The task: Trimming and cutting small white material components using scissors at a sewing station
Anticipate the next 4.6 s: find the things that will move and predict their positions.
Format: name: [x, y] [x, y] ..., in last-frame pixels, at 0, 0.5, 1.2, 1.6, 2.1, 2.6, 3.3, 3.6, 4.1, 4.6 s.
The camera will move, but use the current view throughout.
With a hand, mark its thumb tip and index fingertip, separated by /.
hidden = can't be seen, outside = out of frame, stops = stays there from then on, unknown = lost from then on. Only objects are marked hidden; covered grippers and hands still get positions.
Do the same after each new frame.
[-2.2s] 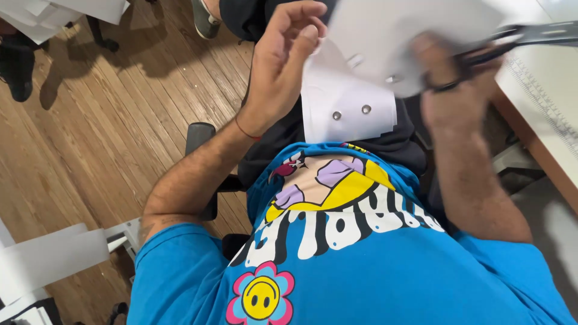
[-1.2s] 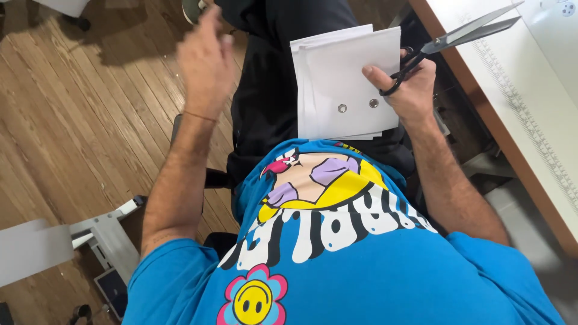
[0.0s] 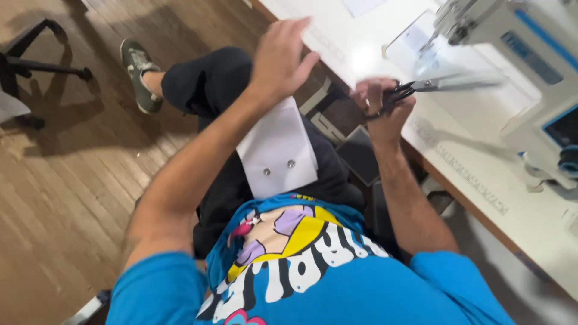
black-handled scissors: [422, 86] [393, 106] [377, 74] [371, 66] [366, 66] [390, 66] [381, 120] [375, 128] [367, 125] [383, 103]
white fabric piece with eyelets: hidden [315, 21] [321, 37] [314, 38] [305, 41] [293, 44] [238, 160] [224, 146] stops
left hand: [319, 54]/[308, 20] [324, 83]/[325, 48] [301, 43]/[308, 48] unknown
right hand: [368, 79]/[361, 103] [374, 128]/[378, 139] [375, 74]/[395, 101] [369, 59]/[382, 89] [361, 57]/[379, 83] [376, 76]/[379, 98] [382, 168]/[443, 150] [377, 172]/[449, 154] [374, 164]/[439, 152] [382, 139]/[454, 145]

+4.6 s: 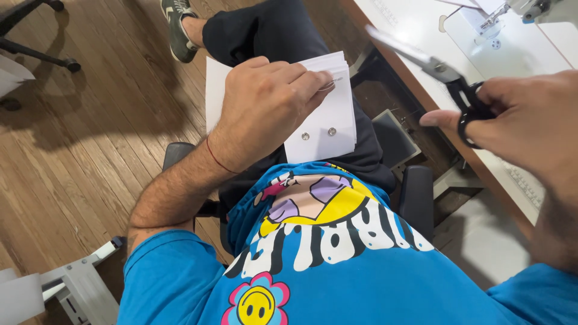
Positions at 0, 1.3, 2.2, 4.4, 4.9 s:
black-handled scissors: [441, 70] [412, 100] [366, 75] [435, 62] [454, 58]
white fabric piece with eyelets: [264, 95] [261, 98] [337, 129] [320, 122] [320, 122]
left hand: [329, 83]/[321, 78] [320, 85]/[320, 85] [188, 63]/[172, 20] unknown
right hand: [429, 111]/[513, 125] [416, 146]/[478, 127] [358, 125]/[352, 113] [460, 61]/[420, 103] [469, 62]/[432, 88]

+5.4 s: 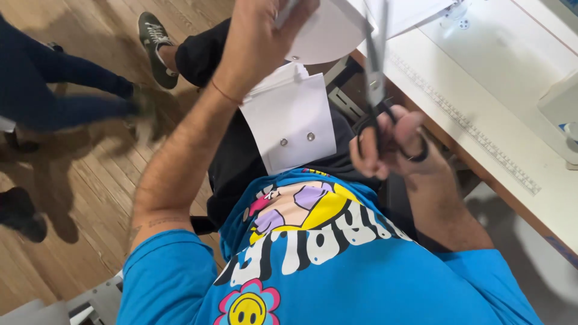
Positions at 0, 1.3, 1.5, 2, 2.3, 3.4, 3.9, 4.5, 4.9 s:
black-handled scissors: [376, 90] [440, 71] [381, 67] [380, 62] [471, 66] [388, 40] [390, 45] [362, 87] [353, 109]
white fabric piece with eyelets: hidden [320, 64] [300, 105] [299, 128] stops
white fabric piece with eyelets: hidden hidden hidden hidden hidden hidden hidden [283, 24] [288, 58]
right hand: [415, 121]/[373, 163] [378, 109]/[381, 69] [331, 100]/[340, 95] [360, 93]/[352, 98] [432, 83]/[406, 96] [402, 30]/[372, 83] [383, 28]/[370, 67] [336, 131]/[341, 137] [319, 148]/[341, 157]

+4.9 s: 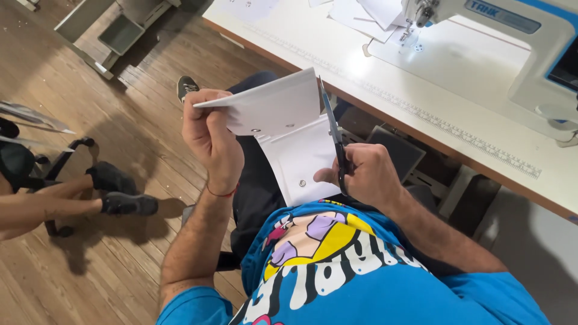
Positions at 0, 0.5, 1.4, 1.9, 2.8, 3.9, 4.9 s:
black-handled scissors: [335, 134] [337, 147] [358, 138] [426, 122] [487, 157] [381, 214] [433, 159]
white fabric piece with eyelets: [269, 104] [275, 121] [278, 120] [322, 145] [378, 139] [395, 161] [337, 138]
left hand: [215, 103]/[226, 101] [221, 110]/[227, 116] [224, 116]/[227, 120] [290, 143]/[292, 121] [319, 97]/[321, 93] [369, 122]/[376, 111] [267, 72]/[262, 64]
right hand: [313, 171]/[336, 176] [312, 184]/[342, 184] [322, 177]/[340, 178] [363, 143]/[373, 135] [416, 140]/[427, 142] [429, 257]/[409, 292] [380, 190]/[369, 156]

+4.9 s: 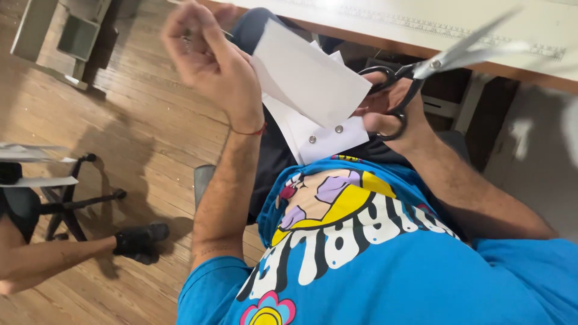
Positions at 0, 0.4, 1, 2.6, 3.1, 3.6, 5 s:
black-handled scissors: [427, 69] [370, 48] [422, 17] outside outside outside outside
white fabric piece with eyelets: [309, 77] [315, 127] [319, 120] stops
white fabric piece with eyelets: hidden hidden outside outside outside outside [296, 54]
left hand: [206, 20]/[194, 9] [187, 78]/[167, 46] outside outside unknown
right hand: [374, 123]/[354, 88] [329, 95]/[334, 81] [379, 41]/[373, 60] outside outside outside/[348, 34] [317, 35]/[329, 25]

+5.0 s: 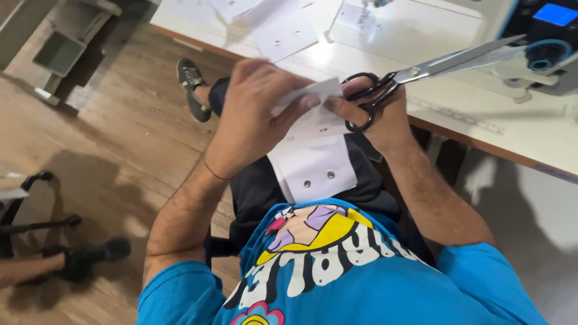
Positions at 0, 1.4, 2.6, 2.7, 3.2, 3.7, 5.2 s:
black-handled scissors: [406, 76] [351, 137] [398, 89] [399, 81] [356, 135] [363, 130] [335, 53]
white fabric piece with eyelets: [312, 110] [307, 126] [325, 105] [323, 110] [292, 112] [295, 116] [308, 166]
left hand: [316, 101]/[309, 81] [297, 109]/[298, 100] [303, 110]/[302, 87] [300, 103]/[300, 92] [287, 107]/[289, 99] [282, 110]/[284, 104] outside
right hand: [331, 97]/[341, 91] [330, 174]/[378, 176] [325, 113]/[347, 96] [334, 104]/[352, 96] [338, 170]/[373, 177] [341, 164]/[375, 174] [345, 52]/[341, 98]

